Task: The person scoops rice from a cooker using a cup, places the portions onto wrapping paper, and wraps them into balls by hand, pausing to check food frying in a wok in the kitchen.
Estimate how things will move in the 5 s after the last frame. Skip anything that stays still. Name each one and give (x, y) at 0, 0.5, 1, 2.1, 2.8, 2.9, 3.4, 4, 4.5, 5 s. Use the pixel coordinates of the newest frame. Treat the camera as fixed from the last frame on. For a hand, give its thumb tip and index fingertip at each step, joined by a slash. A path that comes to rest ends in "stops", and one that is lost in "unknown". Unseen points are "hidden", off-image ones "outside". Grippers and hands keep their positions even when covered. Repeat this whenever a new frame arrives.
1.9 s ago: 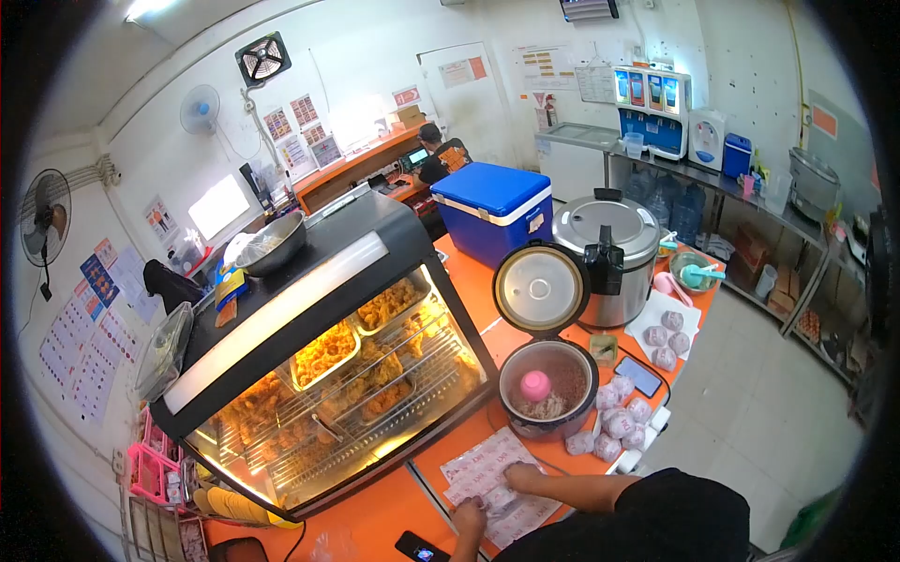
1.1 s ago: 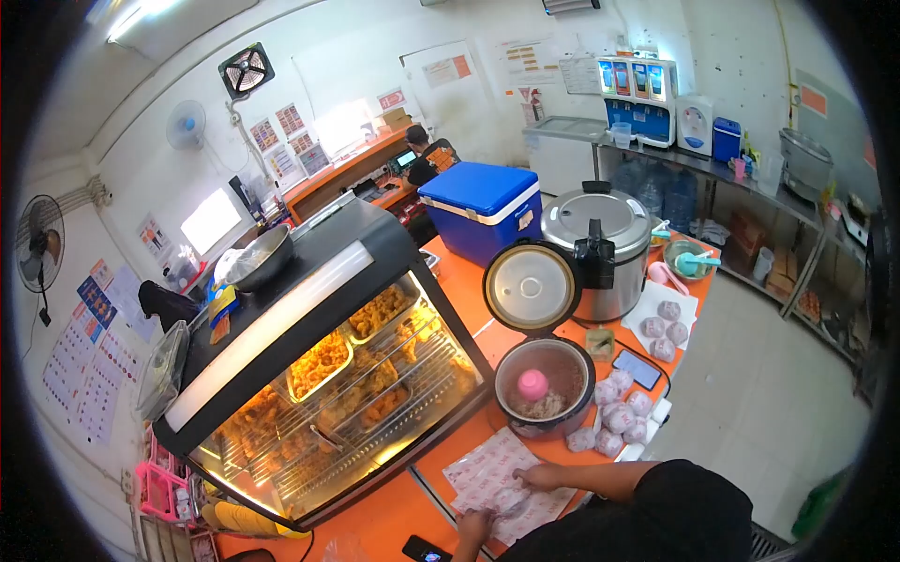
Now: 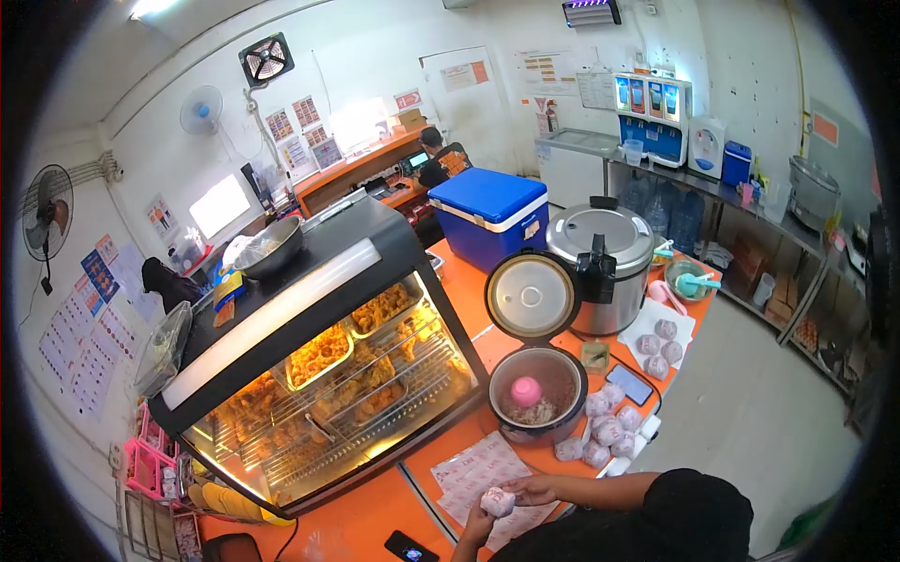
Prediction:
pink plastic cup: (525, 392) (525, 392) (525, 392) (525, 392) (516, 393) (516, 394) (526, 384) (528, 383) (547, 402) (534, 416)
paper-wrapped rice ball: (496, 502) (522, 495) (579, 467) hidden hidden hidden (626, 349) stops
left hand: (503, 508)/(498, 494) (518, 500)/(516, 488) (603, 458)/(584, 424) (560, 469)/(552, 464) (604, 513)/(602, 518) (617, 500)/(613, 505) (629, 475)/(626, 484) (597, 509)/(586, 517) (571, 431)/(524, 440) (570, 431)/(528, 431)
right hand: (504, 490)/(493, 490) (516, 491)/(519, 486) (612, 465)/(571, 439) (594, 346)/(590, 341) (527, 390)/(521, 385) (526, 390)/(520, 385) (541, 392)/(529, 373) (548, 382)/(531, 372) (561, 399)/(550, 394) (548, 411)/(542, 409)

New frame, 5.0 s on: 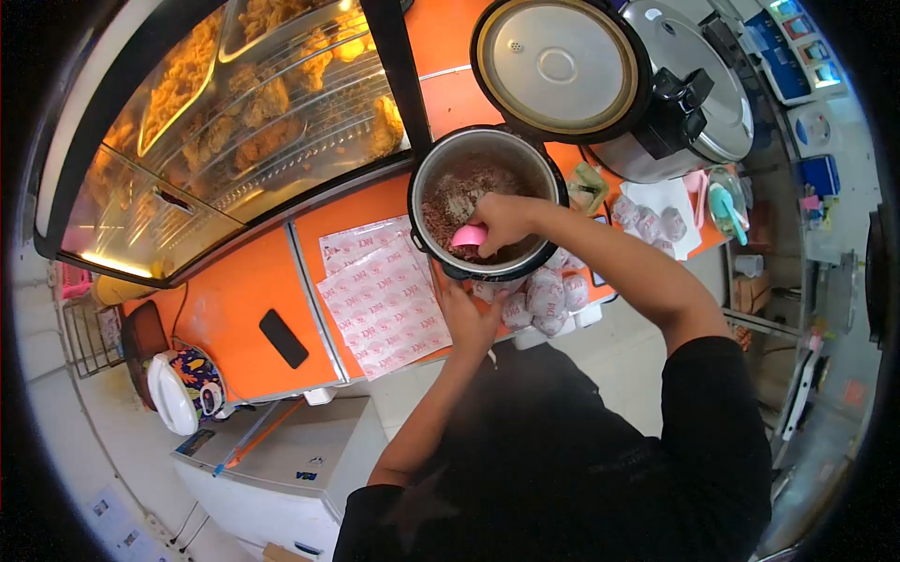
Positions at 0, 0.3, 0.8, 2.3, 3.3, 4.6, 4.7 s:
pink plastic cup: (468, 237) (462, 215) (474, 205) (461, 228) (442, 274) (384, 304) (383, 300)
left hand: (502, 293)/(448, 263) (480, 297)/(434, 262) (473, 304)/(431, 266) (477, 311)/(435, 269) (363, 346)/(337, 320) (282, 329)/(254, 333) (317, 328)/(282, 305)
right hand: (488, 252)/(482, 236) (479, 235)/(484, 218) (491, 228)/(485, 214) (474, 251)/(474, 235) (437, 291)/(427, 284) (363, 331)/(348, 306) (362, 331)/(348, 306)

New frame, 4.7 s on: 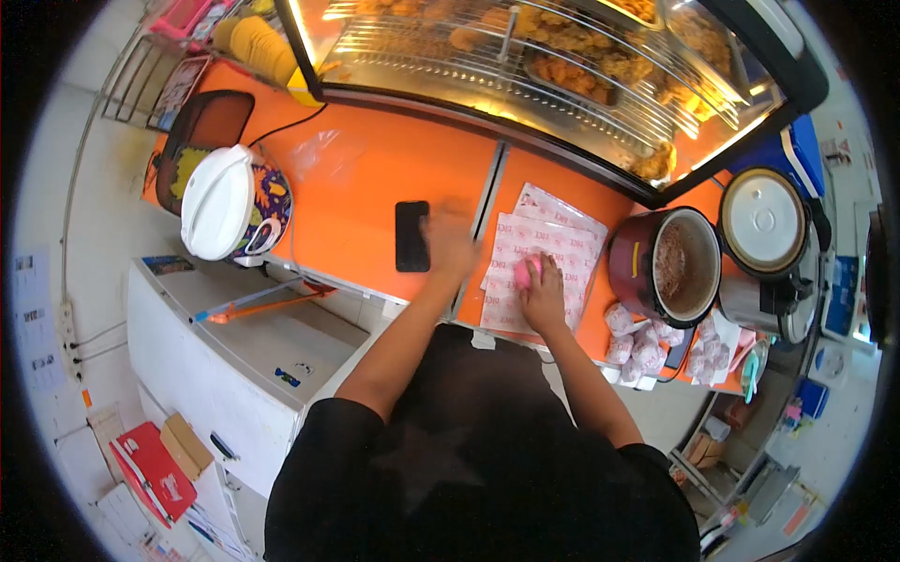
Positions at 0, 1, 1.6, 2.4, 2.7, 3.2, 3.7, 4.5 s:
pink plastic cup: (527, 271) (535, 280) (709, 284) (674, 271) stops
printed wrapping paper sheet: (536, 275) (536, 275) (536, 275) (526, 280) (520, 276) (518, 276) (510, 287) (523, 288)
left hand: (477, 254)/(463, 210) (506, 285)/(511, 234) (510, 258)/(521, 240) (491, 283)/(504, 277) (495, 260)/(501, 250) (493, 265)/(487, 268) (497, 288)/(493, 293) (525, 281)/(529, 265)
right hand: (523, 287)/(530, 259) (529, 291)/(531, 267) (695, 282)/(721, 270) (532, 295)/(539, 269) (531, 317)/(541, 286) (530, 319)/(541, 290) (522, 323)/(532, 292) (550, 293)/(548, 287)

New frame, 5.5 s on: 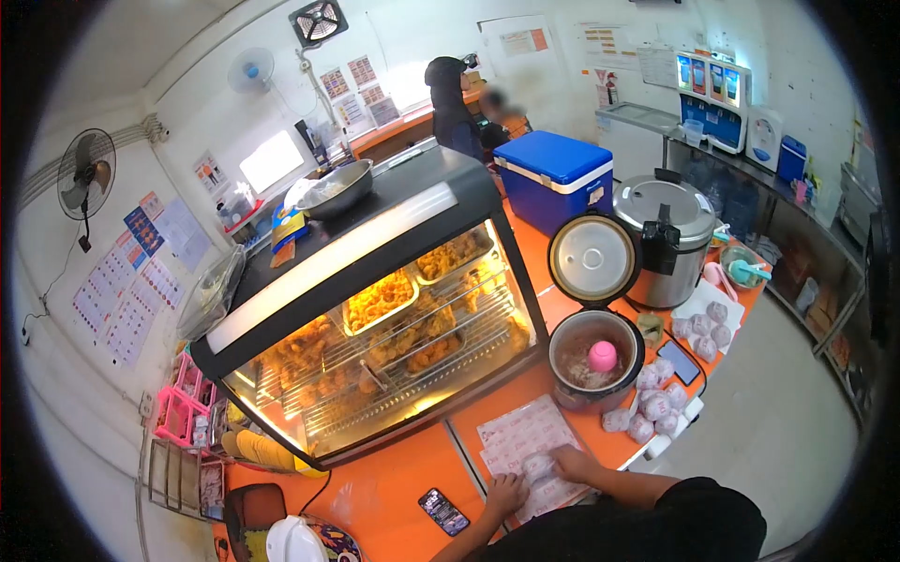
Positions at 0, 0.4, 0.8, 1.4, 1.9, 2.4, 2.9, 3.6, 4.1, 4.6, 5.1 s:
printed wrapping paper sheet: (541, 473) (541, 476) (540, 472) (534, 475) (543, 466) (593, 445) (667, 397) (683, 199) (683, 207) stops
left hand: (525, 487)/(523, 476) (516, 485)/(520, 479) (517, 478)/(512, 471) (525, 477)/(528, 461) (556, 471)/(557, 459) (601, 457)/(600, 437) (667, 383)/(660, 345) (621, 411)/(616, 405) (588, 417)/(582, 409) (569, 406)/(561, 401) (555, 405)/(549, 399)
right hand: (555, 464)/(552, 456) (563, 469)/(556, 459) (555, 454)/(554, 447) (546, 465)/(539, 462) (553, 451)/(546, 448) (587, 459)/(597, 430) (684, 397)/(651, 380) (677, 193)/(681, 188) (597, 360)/(597, 349) (595, 351)/(585, 339) (585, 346)/(594, 333)

